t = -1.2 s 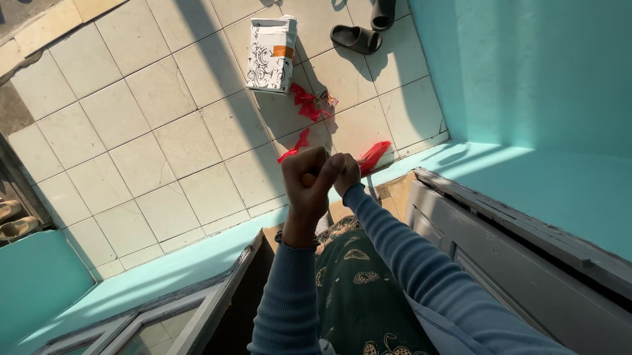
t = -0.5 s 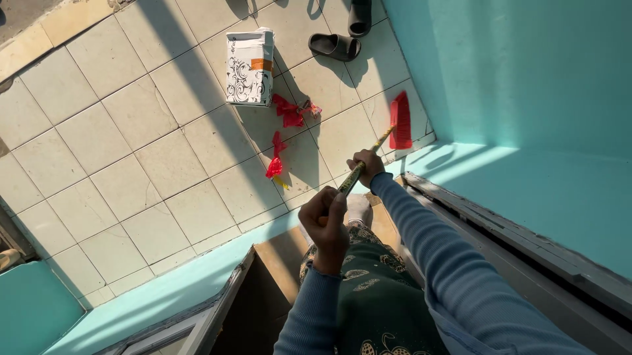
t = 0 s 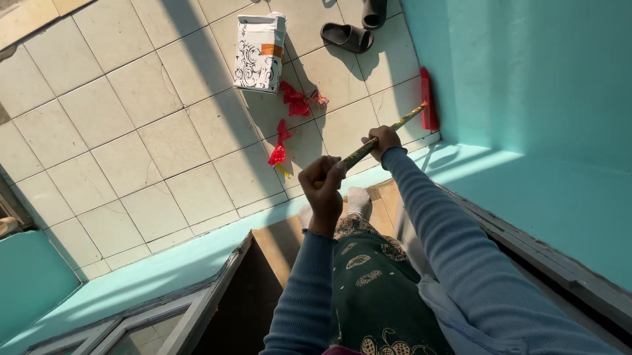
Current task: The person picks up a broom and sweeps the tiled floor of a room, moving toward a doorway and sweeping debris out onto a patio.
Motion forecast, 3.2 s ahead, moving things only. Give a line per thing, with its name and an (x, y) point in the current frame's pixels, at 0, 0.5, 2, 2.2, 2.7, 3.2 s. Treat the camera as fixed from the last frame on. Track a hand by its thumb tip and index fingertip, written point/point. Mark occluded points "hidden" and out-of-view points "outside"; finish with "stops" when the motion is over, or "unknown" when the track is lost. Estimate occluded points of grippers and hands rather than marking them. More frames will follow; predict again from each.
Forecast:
red broom with leopard-print handle: (390, 130) (318, 170) (437, 87) (488, 64) (509, 92) (448, 98)
left hand: (333, 167)/(325, 188) (293, 185)/(277, 214) (325, 138)/(309, 116) (361, 131)/(351, 116) (340, 90)/(334, 82) (302, 92)/(297, 84)
right hand: (354, 143)/(364, 145) (301, 168)/(313, 172) (456, 58)/(465, 73) (526, 19)/(528, 34) (534, 71)/(563, 85) (335, 85)/(342, 67)

